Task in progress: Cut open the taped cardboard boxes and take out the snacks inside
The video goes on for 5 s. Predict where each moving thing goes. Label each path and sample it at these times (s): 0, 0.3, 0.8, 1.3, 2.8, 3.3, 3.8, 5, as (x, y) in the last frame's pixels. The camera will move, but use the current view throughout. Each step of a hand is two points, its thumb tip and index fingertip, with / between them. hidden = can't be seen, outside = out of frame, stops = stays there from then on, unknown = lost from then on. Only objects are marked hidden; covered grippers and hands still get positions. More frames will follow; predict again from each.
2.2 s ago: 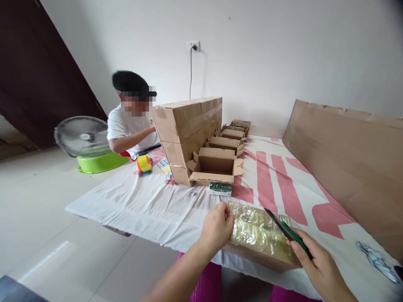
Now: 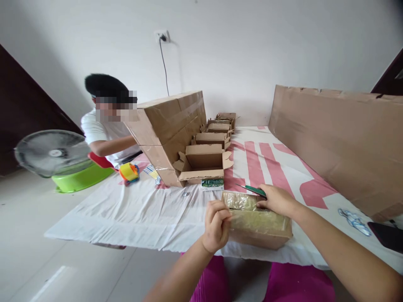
small taped cardboard box: (256, 221) (256, 223) (256, 229) (256, 230) (257, 228) (256, 227) (255, 226) (267, 225)
green utility knife: (255, 191) (255, 193) (254, 194) (254, 194) (261, 220) (295, 228) (334, 238) (334, 238)
left hand: (228, 217)/(232, 217) (227, 242)/(233, 240) (228, 245)/(229, 234) (231, 272)/(236, 253) (236, 255)/(234, 248) (217, 212)/(216, 198) (234, 221)/(238, 224) (243, 244)/(244, 202)
right hand: (258, 204)/(259, 196) (257, 203)/(258, 196) (257, 202)/(258, 196) (256, 202)/(257, 195) (269, 227)/(257, 215) unknown

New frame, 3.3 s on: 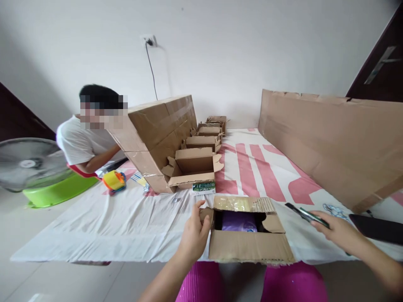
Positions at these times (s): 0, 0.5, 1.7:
small taped cardboard box: (246, 228) (244, 227) (257, 225)
green utility knife: (281, 226) (316, 233) (316, 233)
left hand: (207, 216)/(206, 202) (224, 224)/(228, 226) (234, 246)/(234, 204)

